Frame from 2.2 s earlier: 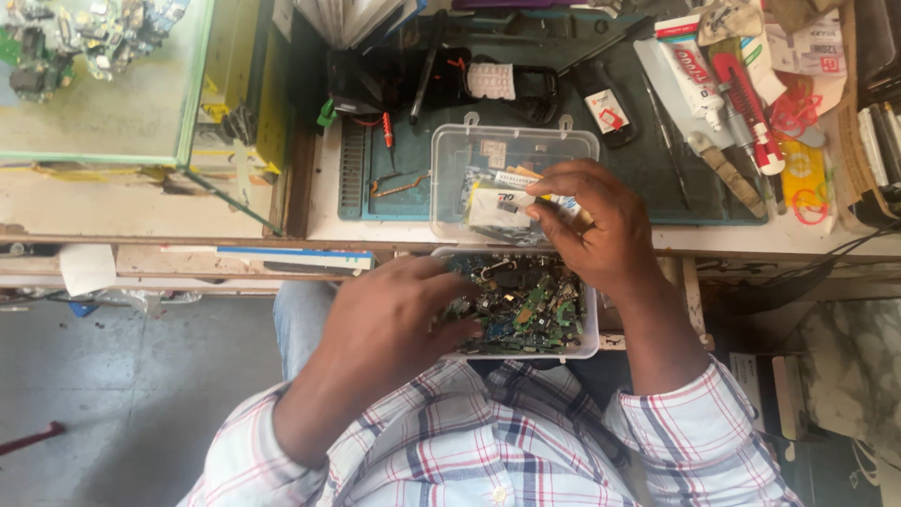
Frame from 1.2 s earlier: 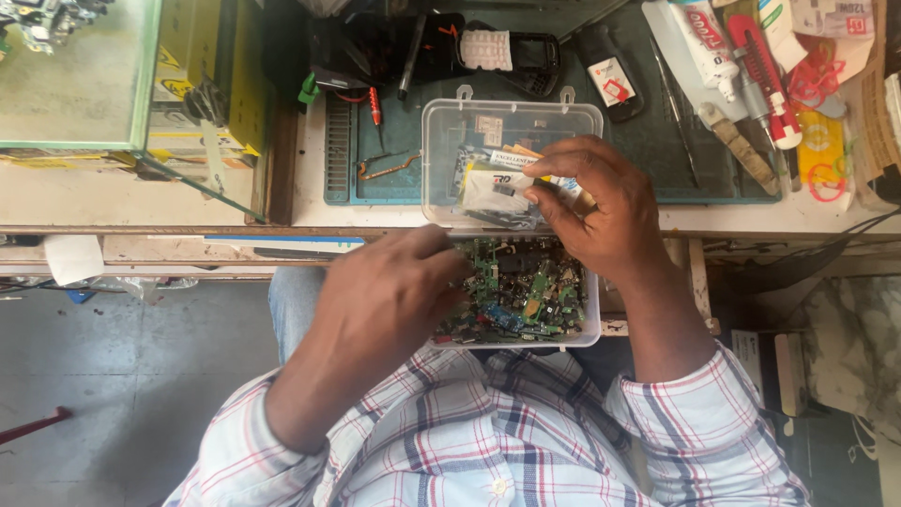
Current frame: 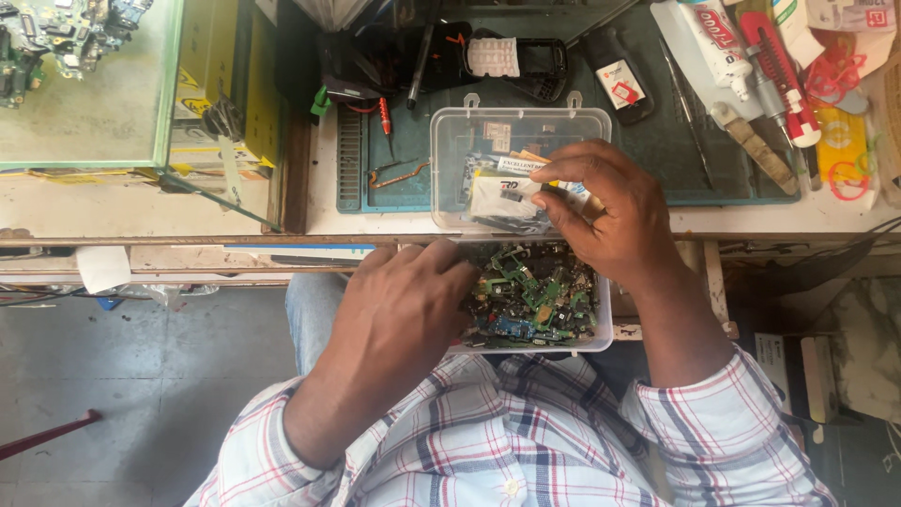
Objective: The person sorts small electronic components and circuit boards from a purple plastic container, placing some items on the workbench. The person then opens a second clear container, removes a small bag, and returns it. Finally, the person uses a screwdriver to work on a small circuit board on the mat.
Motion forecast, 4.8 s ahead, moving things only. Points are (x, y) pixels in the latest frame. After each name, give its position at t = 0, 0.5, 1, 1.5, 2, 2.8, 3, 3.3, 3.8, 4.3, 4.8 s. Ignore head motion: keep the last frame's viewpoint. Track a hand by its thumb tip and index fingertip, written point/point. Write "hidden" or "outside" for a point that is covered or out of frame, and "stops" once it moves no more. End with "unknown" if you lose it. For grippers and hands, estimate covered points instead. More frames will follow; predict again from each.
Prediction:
left hand: (466, 318)/(460, 290) (468, 275)/(466, 260) (473, 277)/(459, 274) (479, 274)/(482, 257) (478, 277)/(474, 259) (541, 330)/(551, 312) (519, 319)/(518, 300) (511, 297)/(506, 272) (519, 288)/(509, 279) (509, 300)/(513, 282) (422, 261)/(403, 201)

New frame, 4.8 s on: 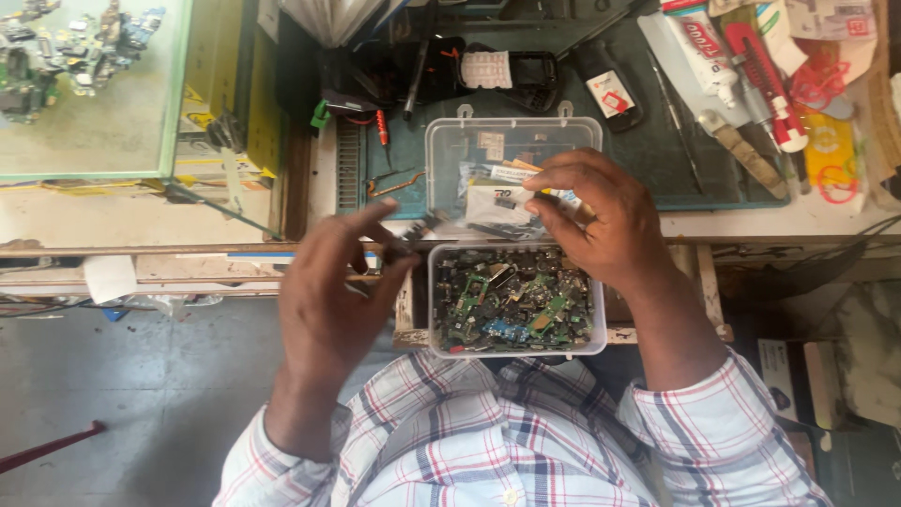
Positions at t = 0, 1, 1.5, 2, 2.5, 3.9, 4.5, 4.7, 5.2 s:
narrow black circuit board: (417, 232) (390, 182) (376, 188) stops
left hand: (416, 265)/(397, 207) (385, 203)/(355, 140) (515, 240)/(507, 163) (510, 224)/(506, 164) (511, 223)/(503, 161) stops
right hand: (527, 205)/(535, 184) (527, 206)/(535, 183) (530, 209)/(538, 177) (572, 216)/(572, 196) (554, 346)/(546, 303) (591, 307)/(569, 282) (597, 310)/(583, 302) (574, 318)/(586, 307) (577, 316)/(590, 300)

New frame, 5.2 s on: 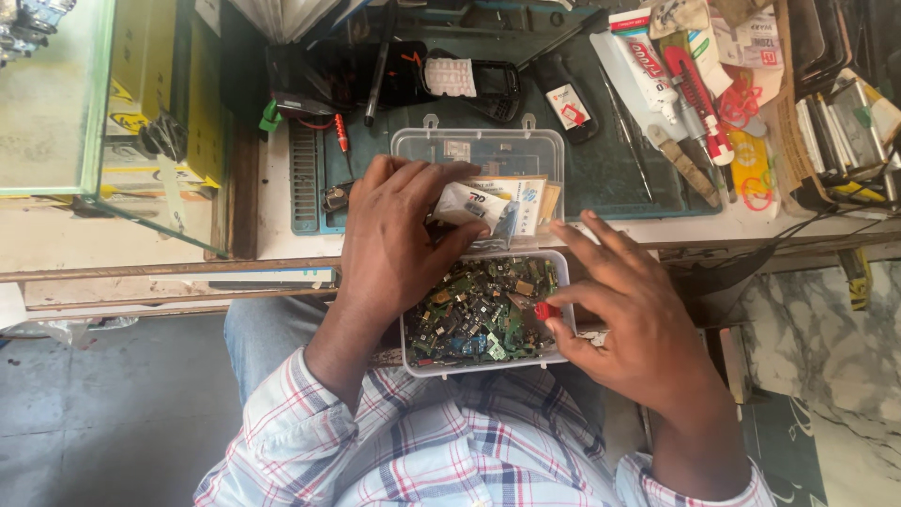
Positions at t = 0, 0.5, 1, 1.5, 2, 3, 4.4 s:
small red component: (546, 311) (536, 264) hidden hidden hidden hidden hidden
bunch of scrap circuit boards: (25, 20) (25, 20) (25, 20) (25, 20) (25, 20) (25, 20) outside
left hand: (480, 229)/(469, 168) (481, 228)/(471, 166) (483, 229)/(472, 166) (480, 228)/(470, 168) (479, 228)/(469, 166) (480, 230)/(469, 167) (467, 214)/(454, 167)
right hand: (549, 324)/(560, 307) (552, 287)/(559, 259) (545, 365)/(533, 344) (533, 371)/(516, 343) (530, 345)/(536, 339) (511, 329)/(534, 314) outside

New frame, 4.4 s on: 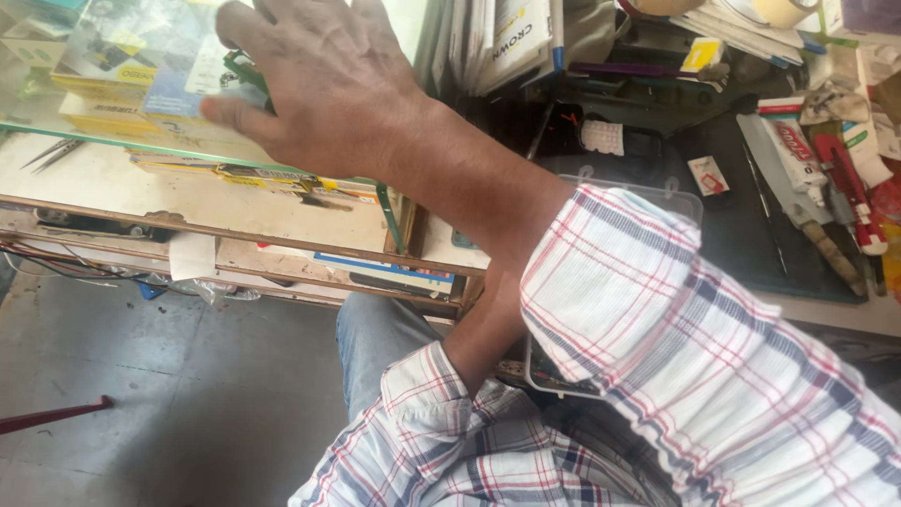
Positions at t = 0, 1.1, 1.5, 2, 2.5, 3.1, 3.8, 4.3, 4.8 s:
bunch of scrap circuit boards: (251, 73) (288, 66) (278, 62) hidden hidden (615, 356) stops
left hand: (592, 260)/(582, 220) (611, 277)/(598, 229) (611, 255)/(591, 218) (616, 260)/(590, 222) (616, 275)/(616, 222) (611, 275)/(613, 221) (612, 277)/(615, 221) (611, 275)/(611, 219) (606, 269)/(609, 222)
right hand: (201, 100)/(225, 21) (258, 92)/(264, 22) (256, 72)/(266, 45) (234, 8)/outside unknown

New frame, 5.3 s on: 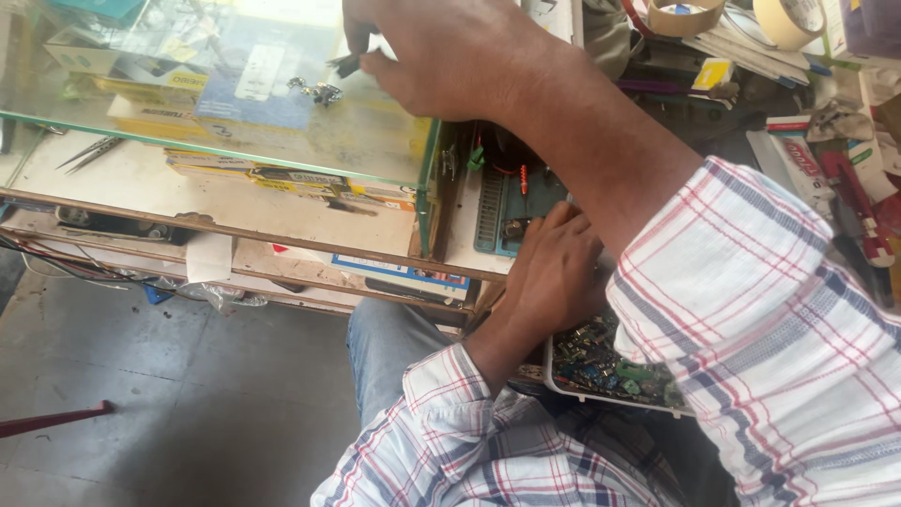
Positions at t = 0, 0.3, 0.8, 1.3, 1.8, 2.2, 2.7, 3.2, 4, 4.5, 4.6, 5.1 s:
bundle of small parts packets: hidden hidden (642, 252) (639, 263) (641, 267) (623, 357) (624, 348) (619, 346) stops
small dark circuit board piece: (320, 93) (323, 65) (420, 76) hidden hidden hidden hidden hidden hidden hidden hidden hidden
slim bluish circuit board strip: (346, 63) (387, 62) (461, 59) hidden hidden hidden hidden hidden hidden hidden hidden hidden
left hand: (606, 270)/(614, 242) (624, 287)/(617, 236) (629, 276)/(631, 225) (620, 279)/(625, 226) (617, 283)/(627, 231) (556, 359)/(602, 336) (587, 382)/(606, 342) (589, 377)/(577, 328) (588, 378)/(539, 276) (572, 467)/(565, 320) (574, 454)/(568, 327) (573, 427)/(570, 325)
right hand: (369, 60)/(369, 37) (321, 76)/(336, 38) (452, 108)/(459, 79) (625, 378)/(628, 333) (601, 408)/(613, 381) (604, 409)/(615, 386) (610, 413)/(626, 390) (609, 411)/(631, 398) (738, 384)/(776, 323) (650, 427)/(637, 367) (625, 437)/(630, 368) (630, 425)/(632, 360)

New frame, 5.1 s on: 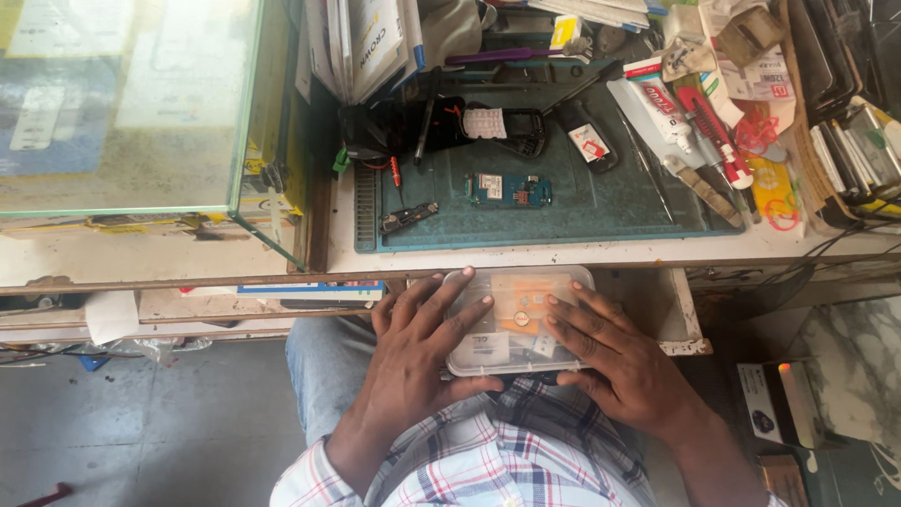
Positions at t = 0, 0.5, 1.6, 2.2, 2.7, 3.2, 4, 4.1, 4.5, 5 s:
clear plastic box with hinged lid: (521, 320) (525, 333) (166, 61) (196, 27) outside (158, 49) stops
purple plastic box: hidden hidden outside outside (712, 18) (617, 313) (562, 321) (563, 322) (560, 321) (571, 322)
left hand: (503, 397)/(483, 301) (505, 414)/(481, 302) (201, 116)/(181, 100) (196, 110)/(184, 26) (197, 61)/(164, 11) (532, 400)/(550, 298) (501, 398)/(510, 366) (498, 400)/(509, 365) (498, 407)/(510, 367) (527, 380)/(461, 257)
right hand: (559, 382)/(548, 320) (569, 378)/(560, 338) (745, 139)/(770, 106) outside (659, 120)/(654, 76) (535, 392)/(504, 354) (614, 398)/(614, 346) (616, 395)/(612, 339) (617, 389)/(615, 336) (666, 345)/(672, 317)

